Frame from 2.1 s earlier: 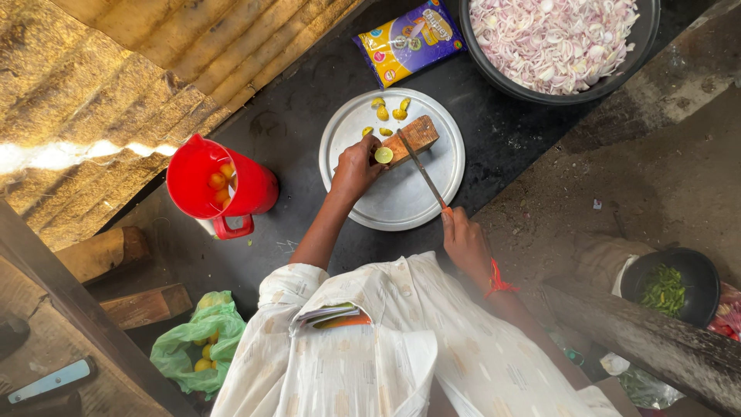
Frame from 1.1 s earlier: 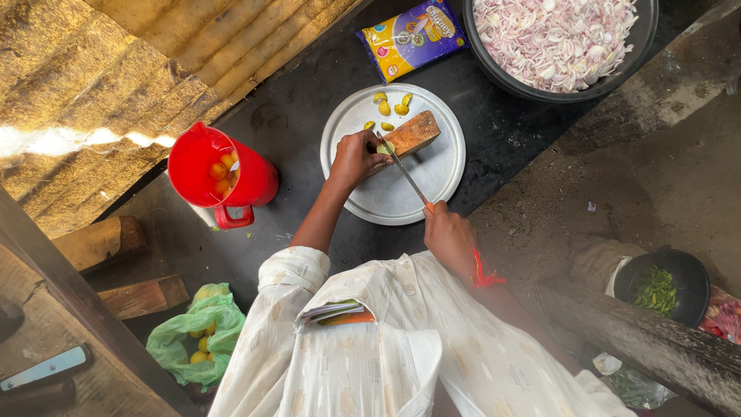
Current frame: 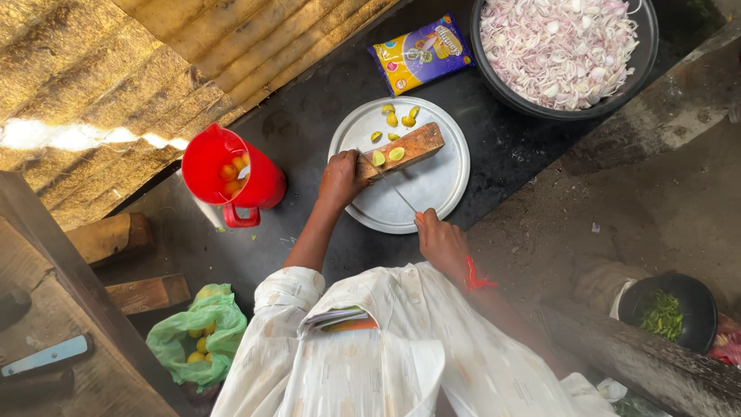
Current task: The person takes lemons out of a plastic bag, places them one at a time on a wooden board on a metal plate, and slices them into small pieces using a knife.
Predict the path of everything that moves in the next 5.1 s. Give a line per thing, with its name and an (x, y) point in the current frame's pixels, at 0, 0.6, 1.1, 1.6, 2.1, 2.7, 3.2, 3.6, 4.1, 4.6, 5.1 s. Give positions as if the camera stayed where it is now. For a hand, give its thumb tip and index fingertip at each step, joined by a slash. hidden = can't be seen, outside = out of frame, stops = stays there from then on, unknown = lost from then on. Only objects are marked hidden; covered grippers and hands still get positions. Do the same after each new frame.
knife with orange handle: (403, 198) (429, 163) (419, 175) (435, 178) (445, 188) (443, 190) (443, 187) (443, 185) (443, 186) (439, 178) (442, 177)
small yellow lemon: hidden hidden hidden hidden hidden hidden (244, 159) (243, 155) (233, 159) (229, 139) (390, 149)
left hand: (371, 185)/(358, 156) (369, 185)/(359, 158) (228, 161)/(231, 146) (259, 154)/(257, 153) (271, 171)/(271, 162) (260, 176)/(254, 154) (241, 169)/(246, 151) (252, 169)/(244, 148) (236, 170)/(230, 149) (237, 148)/(223, 127) (392, 159)/(391, 138)
right hand: (418, 219)/(428, 222) (442, 181)/(454, 186) (443, 215)/(449, 221) (458, 216)/(458, 210) (465, 213)/(465, 207) (463, 236)/(465, 242) (462, 234)/(463, 239) (463, 234)/(463, 238) (464, 234)/(463, 240) (464, 229)/(463, 221) (453, 225)/(455, 227)

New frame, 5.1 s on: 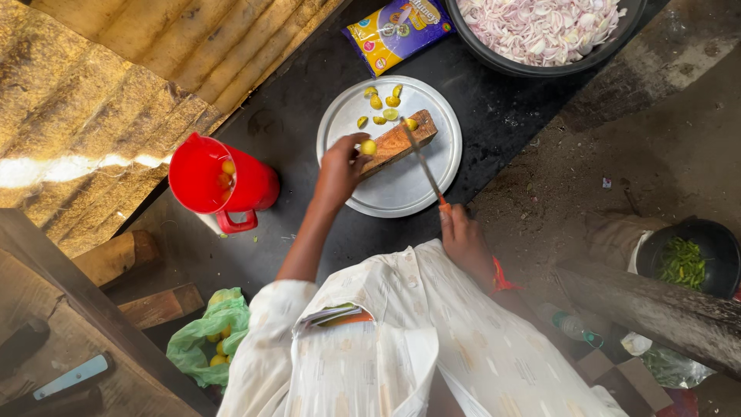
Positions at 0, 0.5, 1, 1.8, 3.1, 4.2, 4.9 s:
knife with orange handle: (425, 167) (412, 176) (409, 175) (390, 156) (387, 171) (414, 161) (414, 162)
small yellow lemon: (367, 147) (386, 148) (385, 147) (380, 146) (373, 144) (388, 132) (384, 130)
left hand: (370, 157)/(366, 136) (388, 158)/(379, 142) (388, 157)/(381, 142) (384, 154)/(375, 140) (371, 154)/(363, 146) (393, 152)/(383, 129) (393, 144)/(386, 134)
right hand: (443, 214)/(446, 215) (430, 216)/(439, 221) (428, 213)/(441, 219) (405, 192)/(417, 196) (397, 193)/(411, 198) (427, 197)/(438, 202) (431, 195)/(444, 202)

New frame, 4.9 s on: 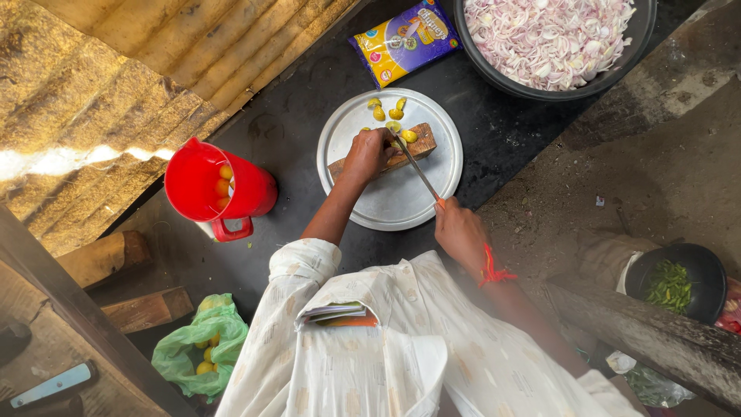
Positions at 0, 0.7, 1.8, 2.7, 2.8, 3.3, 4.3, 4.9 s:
knife with orange handle: (419, 171) (408, 166) (414, 161) (407, 159) (413, 161) (450, 171) (451, 188) (456, 183)
small yellow lemon: (390, 138) (393, 144) (404, 147) (387, 154) stops
left hand: (398, 153)/(392, 142) (391, 154)/(385, 141) (350, 199)/(337, 171) (206, 198)/(211, 185) (216, 203)/(222, 183) (255, 191)/(258, 165) (257, 194)/(257, 179) (250, 182)/(243, 188)
right hand: (435, 205)/(447, 213) (419, 200)/(429, 204) (438, 179)/(450, 181) (434, 204)/(436, 207) (439, 209)/(439, 208) (467, 223)/(463, 219) (468, 236)/(463, 239) (474, 234)/(469, 236)

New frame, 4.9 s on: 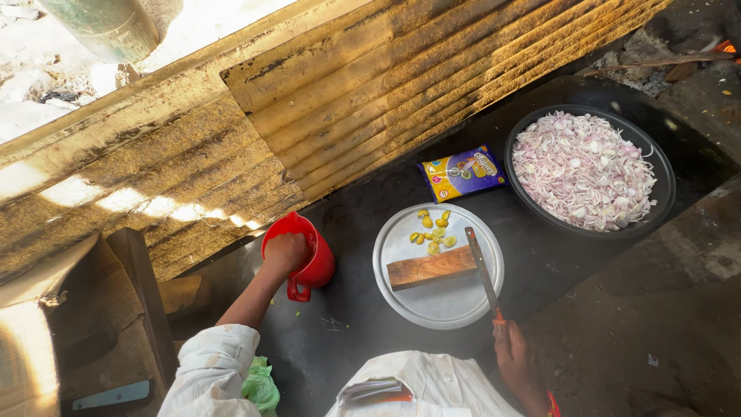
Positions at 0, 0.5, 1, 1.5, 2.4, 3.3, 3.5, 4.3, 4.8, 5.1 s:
knife with orange handle: (485, 277) (482, 272) (476, 273) (473, 268) (479, 275) (458, 281) (455, 284) (453, 266) (442, 275) (435, 258)
small yellow lemon: hidden hidden (289, 238) (297, 243) (427, 245) (438, 250) (439, 250) (439, 250) (439, 252) (428, 249)
left hand: (305, 246)/(297, 250) (303, 251)/(303, 238) (299, 250)/(292, 230) (306, 251)/(297, 235) (425, 254)/(429, 236) (438, 260)/(433, 245) (437, 260)/(433, 245) (436, 258)/(432, 246) (437, 257)/(433, 242) (429, 257)/(424, 243)
right hand: (499, 328)/(494, 330) (500, 325)/(496, 323) (490, 323)/(487, 331) (490, 319)/(486, 327) (491, 324)/(490, 332) (469, 325)/(473, 325) (468, 326)/(473, 327) (466, 301)/(474, 310) (448, 291)/(459, 298) (442, 292)/(451, 295)

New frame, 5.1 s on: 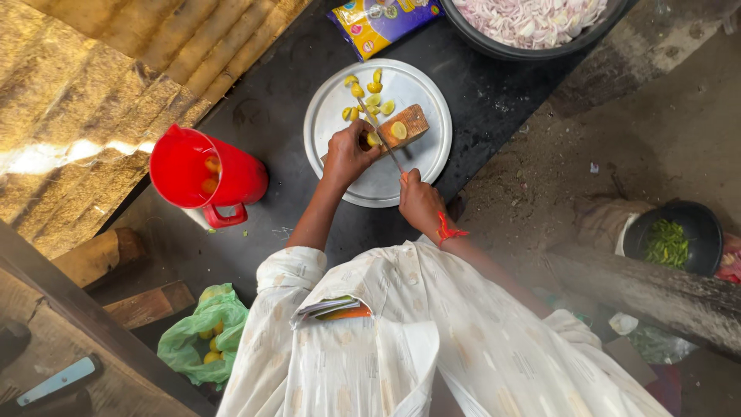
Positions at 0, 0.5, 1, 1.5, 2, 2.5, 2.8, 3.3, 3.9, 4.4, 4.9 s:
knife with orange handle: (387, 146) (388, 169) (388, 167) (383, 165) (375, 189) (373, 175) (396, 164) (406, 147) (396, 159) (383, 151) (392, 166)
small yellow lemon: (374, 139) (366, 140) (368, 144) (362, 141) (370, 129) (391, 120) (380, 130) (367, 133) (371, 134) (370, 133) (363, 131)
left hand: (378, 147)/(370, 132) (370, 152)/(357, 139) (370, 155)/(360, 146) (363, 153)/(353, 140) (343, 126)/(334, 111) (394, 134)/(386, 116) (386, 126)/(374, 102) (373, 147)/(361, 130) (379, 148)/(366, 131) (371, 145)/(361, 129) (324, 152)/(323, 136)
right hand: (400, 182)/(411, 183) (401, 194)/(413, 197) (406, 200)/(419, 204) (391, 188)/(404, 191) (396, 201)/(407, 204) (401, 200)/(412, 200) (414, 183)/(425, 185) (422, 169)/(432, 171) (420, 193)/(431, 201) (399, 181)/(412, 183) (404, 188)/(418, 190)

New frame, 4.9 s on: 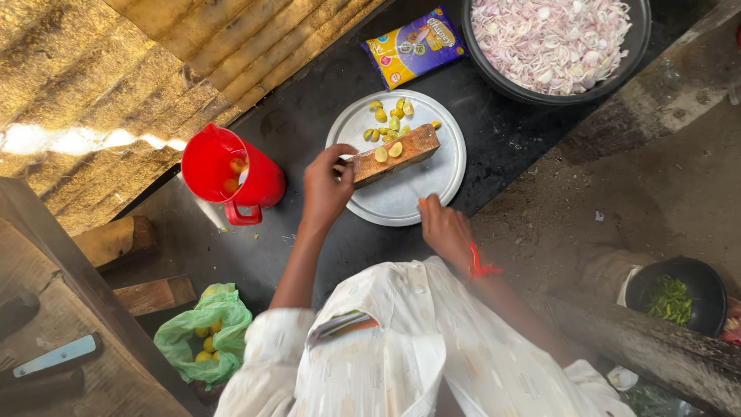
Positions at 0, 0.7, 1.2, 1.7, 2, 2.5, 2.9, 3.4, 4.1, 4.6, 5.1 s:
knife with orange handle: (409, 185) (410, 160) (424, 189) (453, 186) (452, 188) (450, 190) (454, 188) (448, 192) (450, 190) (435, 187) (443, 187)
small yellow lemon: hidden hidden hidden hidden hidden (243, 169) (241, 169) (238, 168) (233, 175) (322, 166) (395, 157)
left hand: (349, 165)/(350, 151) (251, 184)/(248, 171) (252, 183)/(258, 176) (250, 184)/(250, 176) (252, 180)/(250, 172) (245, 180)/(240, 163) (253, 157)/(250, 162) (252, 178)/(240, 161) (223, 172)/(239, 163) (332, 173)/(329, 155) (397, 165)/(395, 148)
right hand: (419, 207)/(431, 211) (435, 195)/(447, 199) (450, 230)/(455, 232) (468, 228)/(472, 234) (469, 229)/(470, 234) (468, 234)/(471, 239) (469, 238)/(472, 235) (464, 236)/(467, 240) (467, 235)/(468, 236) (458, 236)/(460, 233) (459, 232)/(461, 235)

